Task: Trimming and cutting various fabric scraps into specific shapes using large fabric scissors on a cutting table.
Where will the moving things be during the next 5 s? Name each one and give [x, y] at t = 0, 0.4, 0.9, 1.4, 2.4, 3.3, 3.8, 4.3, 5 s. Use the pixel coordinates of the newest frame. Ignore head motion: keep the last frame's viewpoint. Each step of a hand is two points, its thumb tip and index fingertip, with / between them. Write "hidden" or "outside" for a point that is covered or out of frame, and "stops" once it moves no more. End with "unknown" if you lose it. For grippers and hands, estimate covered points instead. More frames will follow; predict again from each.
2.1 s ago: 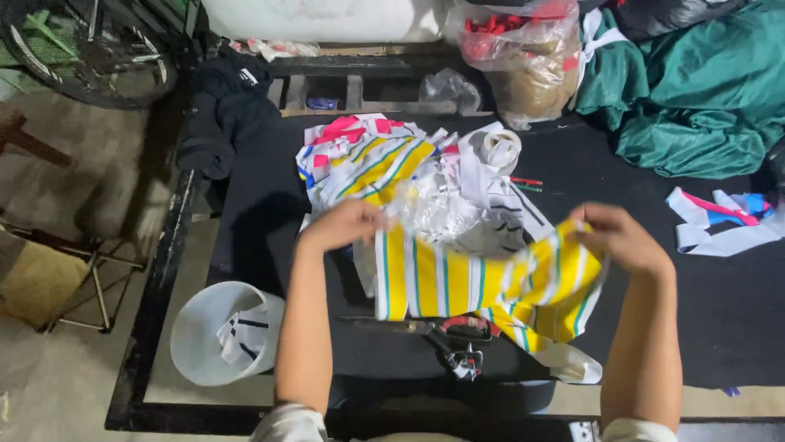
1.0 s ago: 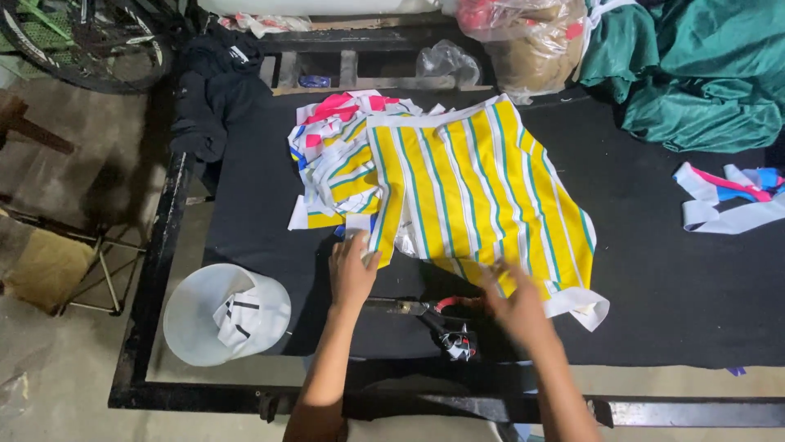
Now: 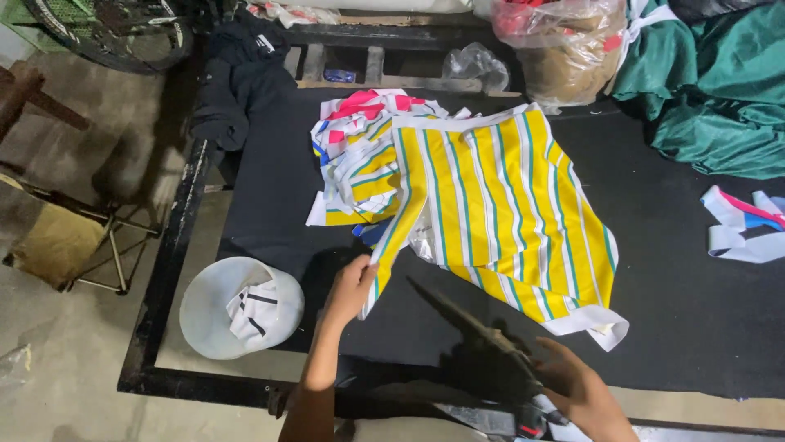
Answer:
large fabric scissors: [497, 341] [475, 315] [460, 324] [463, 319] [456, 304] [454, 271] [451, 271] stops
left hand: [381, 268]/[380, 269] [411, 269]/[393, 266] [417, 202]/[411, 203] [418, 200]/[408, 196] [416, 193]/[416, 192] [426, 200]/[421, 200] stops
right hand: [532, 394]/[532, 344] [497, 369]/[479, 327] [455, 380]/[448, 328] [459, 354]/[465, 317] [465, 338]/[448, 313] [458, 304]/[457, 273] [455, 304]/[456, 273] [454, 310]/[455, 278] [454, 312]/[453, 280]

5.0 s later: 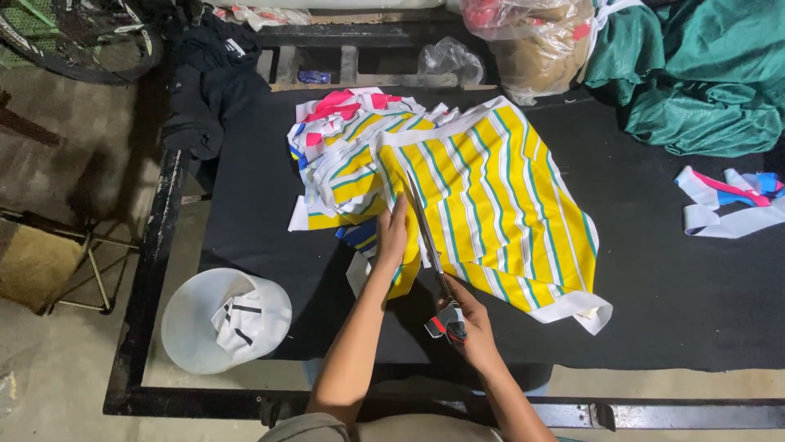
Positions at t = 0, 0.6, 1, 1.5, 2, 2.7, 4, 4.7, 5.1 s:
large fabric scissors: [438, 273] [441, 276] [460, 292] [471, 306] [465, 299] [460, 296] [439, 268] stops
left hand: [404, 200]/[409, 199] [404, 203]/[411, 199] [401, 195]/[405, 195] [404, 187]/[402, 186] [394, 175]/[394, 182] [397, 177]/[400, 183] [400, 203]/[391, 189] stops
right hand: [442, 308]/[440, 276] [446, 310]/[443, 277] [468, 325]/[459, 296] [485, 342]/[474, 308] [482, 336]/[468, 305] [480, 331]/[458, 301] [453, 296]/[437, 269] [457, 300]/[445, 265] [458, 300]/[447, 265]

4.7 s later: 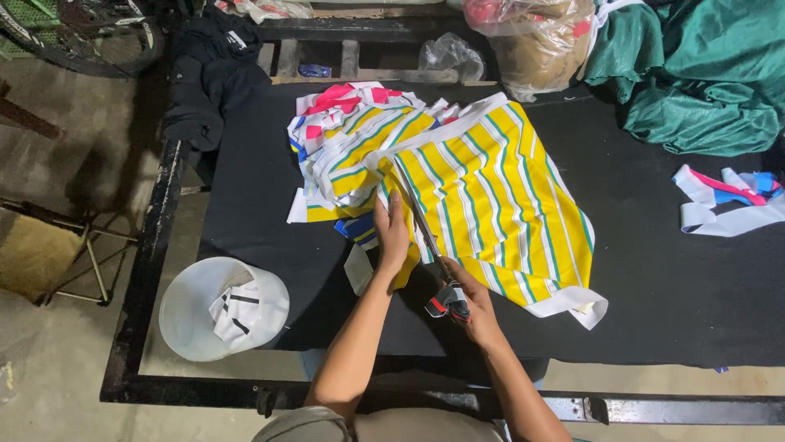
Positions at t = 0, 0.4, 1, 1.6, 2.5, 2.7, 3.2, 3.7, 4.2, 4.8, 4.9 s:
large fabric scissors: [435, 260] [437, 263] [449, 275] [440, 264] [433, 261] [433, 261] [432, 261] [432, 262] [437, 266] [446, 268] [446, 268]
left hand: [398, 194]/[386, 181] [397, 196]/[388, 184] [394, 192]/[382, 191] [383, 181]/[383, 180] [390, 178]/[382, 176] [389, 178]/[383, 176] [390, 176]/[384, 173] [388, 180]/[383, 178] [392, 181]/[384, 184] [398, 166]/[382, 178] [397, 165]/[382, 176]
right hand: [453, 291]/[443, 258] [455, 291]/[445, 257] [473, 305]/[456, 273] [456, 297]/[440, 264] [446, 294]/[435, 260] [447, 297]/[440, 260] [446, 297]/[439, 261] [444, 295]/[437, 260] [451, 297]/[440, 267] [459, 298]/[445, 268] [457, 298]/[444, 268]

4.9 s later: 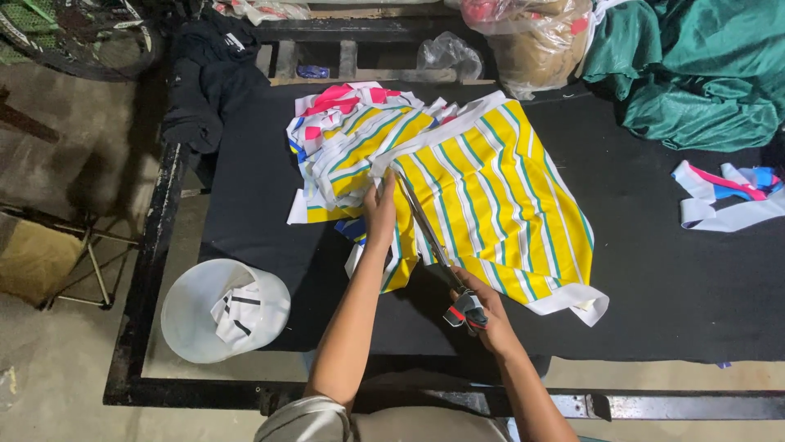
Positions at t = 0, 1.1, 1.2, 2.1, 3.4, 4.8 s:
large fabric scissors: [446, 268] [437, 255] [439, 257] [436, 244] [440, 252] [458, 323]
left hand: [397, 166]/[382, 177] [390, 163]/[396, 164] [391, 162]/[391, 159] [387, 168]/[374, 158] [388, 170]/[379, 159] [376, 153]/[372, 148]
right hand: [458, 297]/[445, 267] [449, 290]/[445, 254] [449, 288]/[445, 253] [448, 278]/[439, 244] [452, 283]/[443, 245] [493, 355]/[464, 317]

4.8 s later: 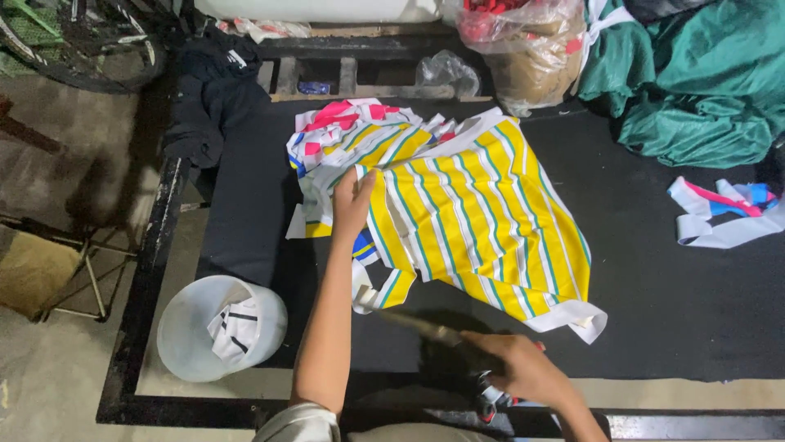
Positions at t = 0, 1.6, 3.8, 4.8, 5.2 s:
yellow striped fabric piece: [476, 221] [472, 314] [567, 247] [514, 248] [515, 253]
large fabric scissors: [456, 341] [435, 335] stops
left hand: [375, 173]/[370, 167] [386, 310]/[365, 325] [394, 238]/[403, 237] [411, 204]/[406, 195] [411, 215]/[403, 203]
right hand: [492, 375]/[462, 336] [515, 324]/[506, 302] unknown

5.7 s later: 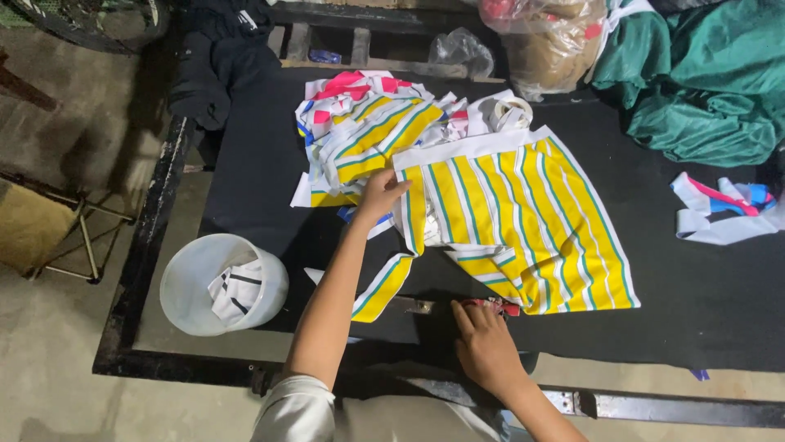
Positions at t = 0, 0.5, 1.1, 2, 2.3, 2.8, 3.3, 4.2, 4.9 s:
yellow striped fabric piece: [518, 223] [517, 218] [521, 219] [518, 216] [522, 217] [524, 219] [530, 218] stops
large fabric scissors: [439, 308] [438, 306] [468, 330] [453, 274] [449, 253] [444, 240] stops
left hand: [412, 180]/[407, 175] [420, 168]/[413, 169] [413, 156]/[405, 165] [413, 159]/[410, 172] [411, 168]/[409, 161] [425, 175]/[414, 172] [434, 175]/[415, 173] [422, 175]/[411, 173] [418, 181]/[413, 176]
right hand: [461, 339]/[453, 300] [478, 332]/[450, 297] [504, 368]/[481, 326] [459, 307]/[458, 273] [455, 287]/[455, 256] [454, 270]/[451, 237] [450, 271]/[449, 240] [448, 282]/[451, 240] [443, 276]/[444, 245]

